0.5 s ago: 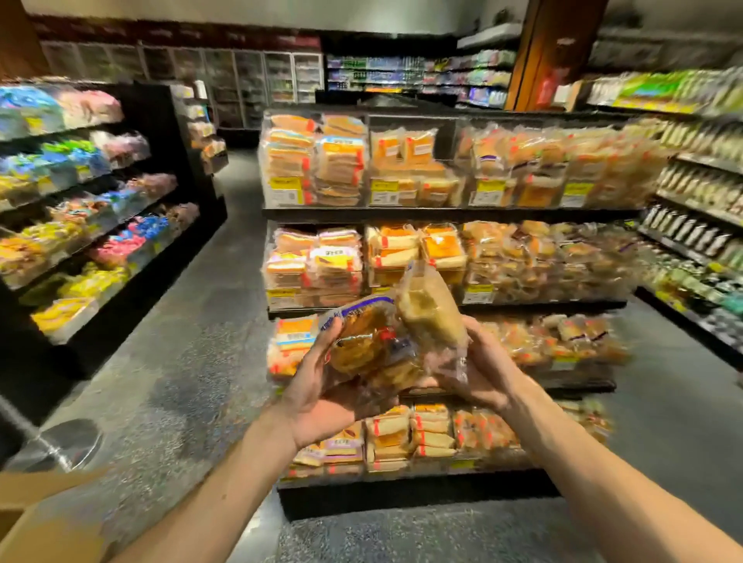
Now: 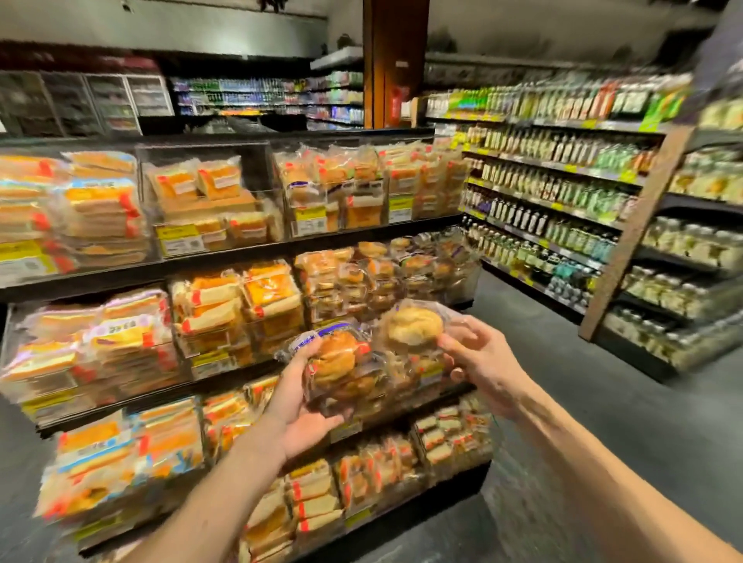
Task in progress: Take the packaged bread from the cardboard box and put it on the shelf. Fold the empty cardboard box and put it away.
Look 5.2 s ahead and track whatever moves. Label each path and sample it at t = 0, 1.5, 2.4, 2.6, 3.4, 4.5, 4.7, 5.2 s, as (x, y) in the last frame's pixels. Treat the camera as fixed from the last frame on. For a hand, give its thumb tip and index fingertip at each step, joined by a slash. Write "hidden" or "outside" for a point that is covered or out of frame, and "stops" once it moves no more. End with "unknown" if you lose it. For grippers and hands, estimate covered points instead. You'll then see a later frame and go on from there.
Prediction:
clear packet of pale bread: (413, 332) (435, 252) (462, 229) (458, 236) (462, 235) hidden hidden hidden
blue-striped packaged golden bread: (334, 363) (417, 243) (444, 221) (440, 225) (414, 244) hidden hidden hidden
left hand: (326, 340)/(351, 356) (418, 232)/(413, 245) (448, 209)/(446, 222) (441, 217)/(442, 227) (412, 236)/(394, 235) (94, 519)/(68, 545) outside unknown
right hand: (435, 336)/(435, 330) (442, 263)/(444, 253) (463, 231)/(461, 219) (464, 243)/(461, 231) (424, 252)/(419, 239) (187, 487)/(145, 467) outside unknown

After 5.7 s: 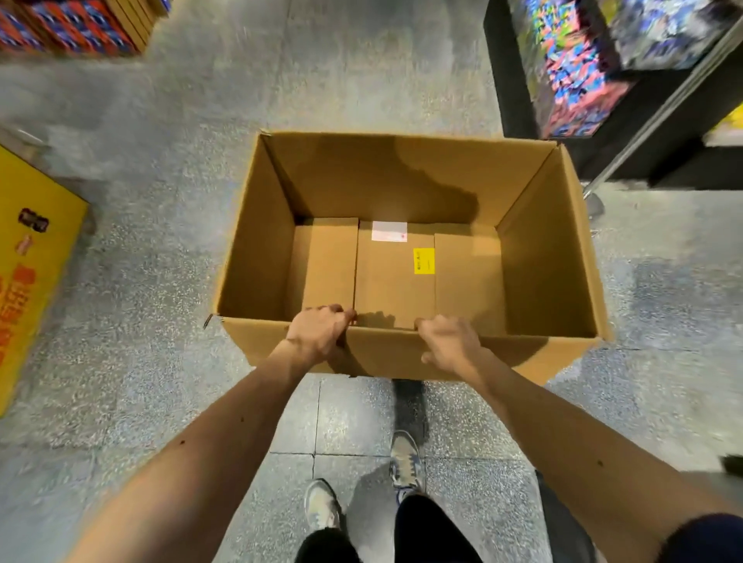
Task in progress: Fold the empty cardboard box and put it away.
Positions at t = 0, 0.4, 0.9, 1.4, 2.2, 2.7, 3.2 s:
open cardboard box: (409, 255) (389, 266) (368, 439) hidden hidden hidden outside
left hand: (339, 347)/(352, 316) (313, 323)/(315, 298) (210, 415)/(299, 406) unknown
right hand: (429, 344)/(426, 328) (403, 338)/(416, 309) outside unknown

